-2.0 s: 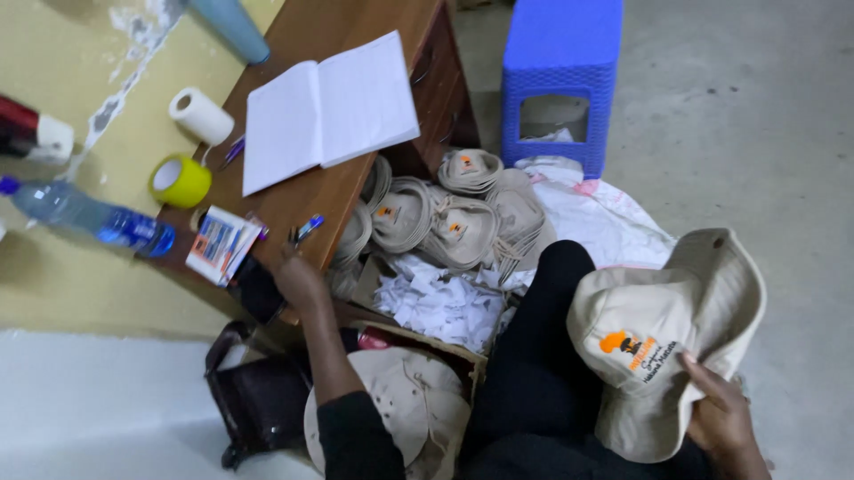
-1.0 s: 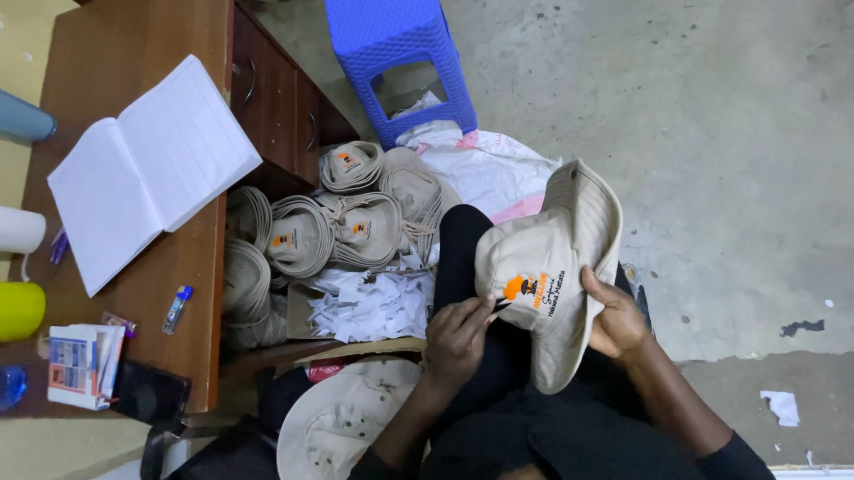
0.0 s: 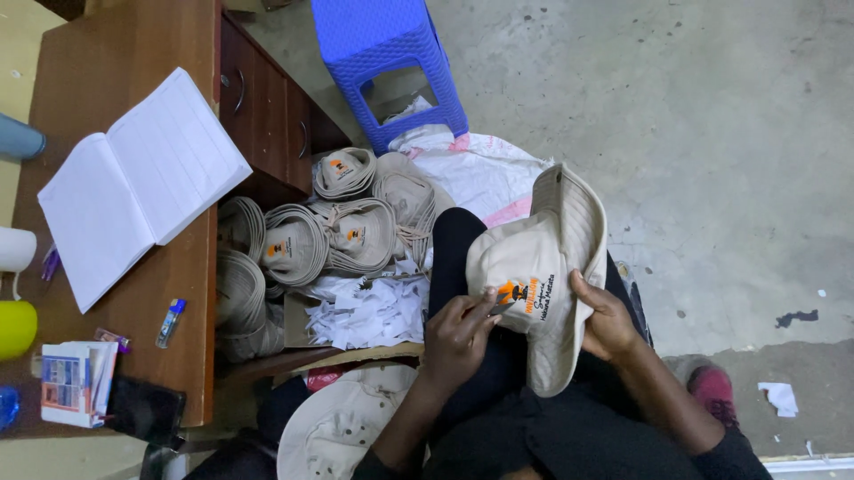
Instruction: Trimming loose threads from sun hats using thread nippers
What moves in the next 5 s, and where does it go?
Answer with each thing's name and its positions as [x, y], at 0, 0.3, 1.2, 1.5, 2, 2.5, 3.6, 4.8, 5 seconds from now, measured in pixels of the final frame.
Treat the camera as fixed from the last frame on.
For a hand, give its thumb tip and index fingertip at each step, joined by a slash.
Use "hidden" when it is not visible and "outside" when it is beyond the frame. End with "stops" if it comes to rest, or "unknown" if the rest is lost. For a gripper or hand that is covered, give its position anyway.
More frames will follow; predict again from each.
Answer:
small dark thread nippers: [499, 307] [505, 306] [512, 301] [511, 301] [511, 303] [510, 305] [505, 304] [516, 311] [503, 301]
left hand: [499, 314]/[499, 290] [499, 315]/[503, 290] [500, 311]/[507, 301] [502, 312]/[509, 298] [502, 313]/[512, 295] [501, 312]/[512, 295] [499, 308]/[512, 291] [515, 318]/[522, 308] [502, 307]/[508, 293]
right hand: [572, 271]/[541, 282] [568, 269]/[537, 281] [557, 277]/[544, 276] [554, 275]/[542, 274] [555, 281]/[545, 273] [551, 280]/[544, 271] [552, 280]/[545, 269] [541, 284]/[536, 273] [545, 283]/[543, 269]

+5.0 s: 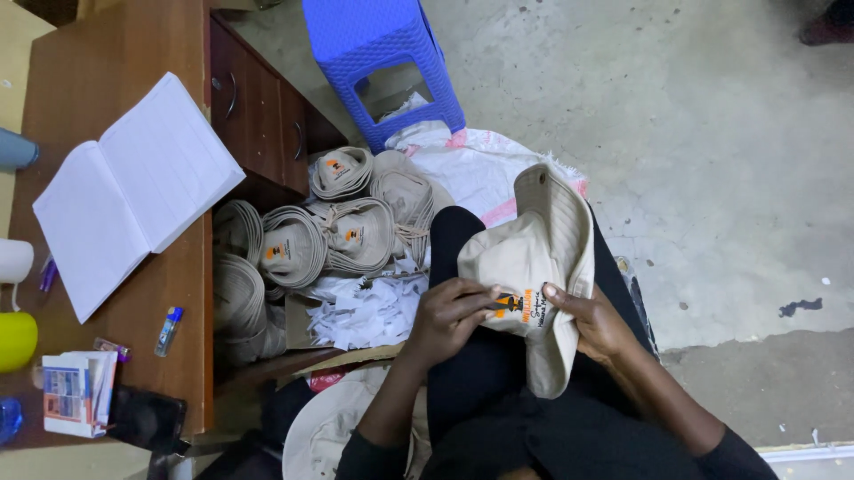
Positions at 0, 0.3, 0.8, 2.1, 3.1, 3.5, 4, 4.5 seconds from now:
small dark thread nippers: [496, 305] [505, 304] [510, 300] [502, 309] [512, 305] stops
right hand: [539, 285]/[538, 271] [519, 296]/[525, 273] [523, 296]/[526, 274] [548, 292]/[537, 280] [546, 288]/[538, 273] stops

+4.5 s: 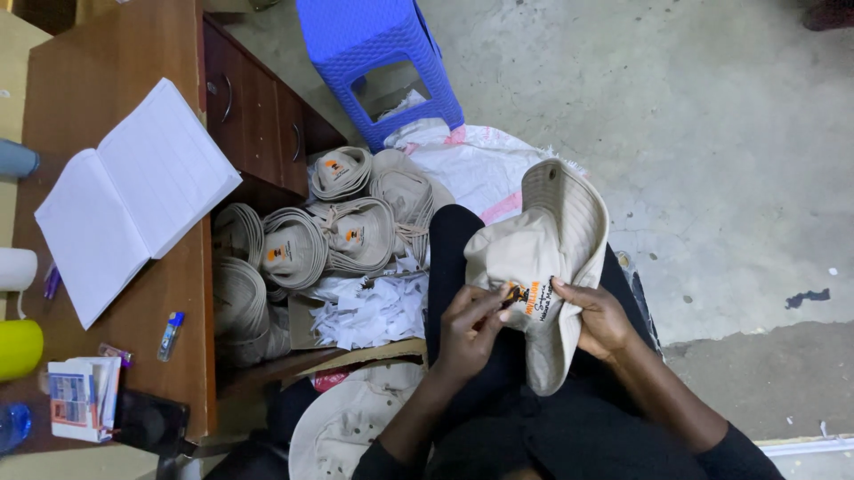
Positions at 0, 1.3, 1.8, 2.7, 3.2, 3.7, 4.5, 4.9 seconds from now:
small dark thread nippers: [508, 300] [519, 314] [519, 313] [524, 308] [516, 309] stops
left hand: [503, 307]/[505, 284] [513, 321]/[516, 300] [515, 320]/[520, 299] [516, 316]/[523, 303] [515, 317]/[516, 296] stops

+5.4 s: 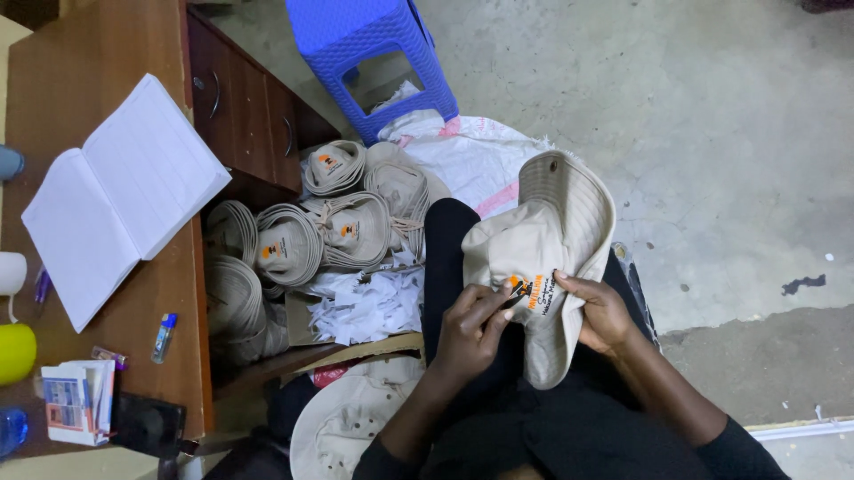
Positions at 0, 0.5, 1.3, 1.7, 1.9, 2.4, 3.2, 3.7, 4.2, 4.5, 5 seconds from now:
small dark thread nippers: [511, 301] [513, 302] [509, 293] [510, 291] [528, 317] [532, 316] [533, 310] [532, 313] [533, 313] [523, 308] [526, 308]
left hand: [508, 307]/[514, 284] [512, 308]/[516, 290] [504, 300]/[508, 285] [504, 301]/[506, 283] [521, 324]/[521, 301] [525, 328]/[529, 301] [533, 321]/[530, 296] [526, 322]/[526, 299] [529, 322]/[527, 298] [527, 319]/[523, 294] [521, 314]/[522, 295]

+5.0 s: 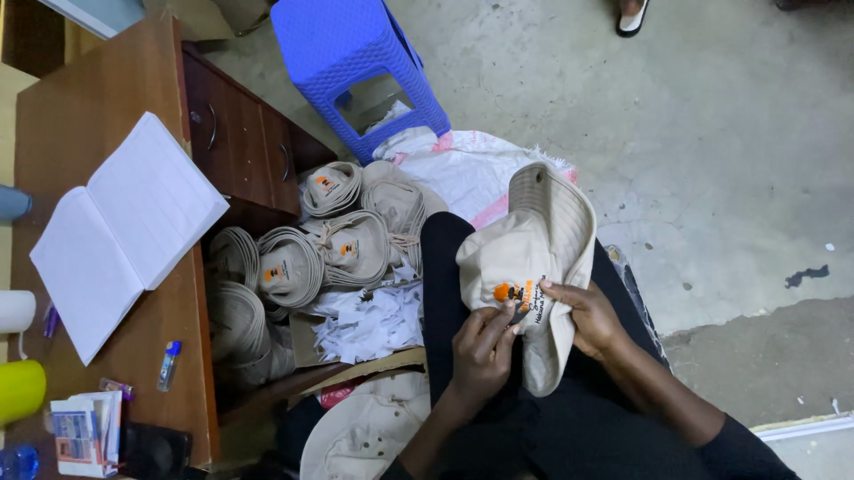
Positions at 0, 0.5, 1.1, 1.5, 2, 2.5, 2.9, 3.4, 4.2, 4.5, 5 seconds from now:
small dark thread nippers: [518, 316] [499, 314] [512, 308] [511, 309] [509, 306] [510, 302] [530, 407] [502, 306] [500, 293] [502, 303] [506, 291]
left hand: [513, 322]/[513, 303] [507, 320]/[505, 296] [511, 315]/[511, 296] [508, 317]/[510, 299] [504, 315]/[507, 303] [505, 311]/[509, 298] [544, 416]/[579, 399] [507, 305]/[498, 274] [492, 300]/[504, 276] [490, 305]/[498, 295] [494, 297]/[508, 281]
right hand: [542, 287]/[532, 282] [543, 286]/[534, 280] [541, 285]/[534, 278] [539, 286]/[530, 278] [540, 287]/[535, 277] [540, 289]/[536, 275] [545, 286]/[517, 286] [535, 280]/[513, 270] [528, 275]/[518, 281] [527, 278]/[518, 283] [518, 281]/[518, 280]

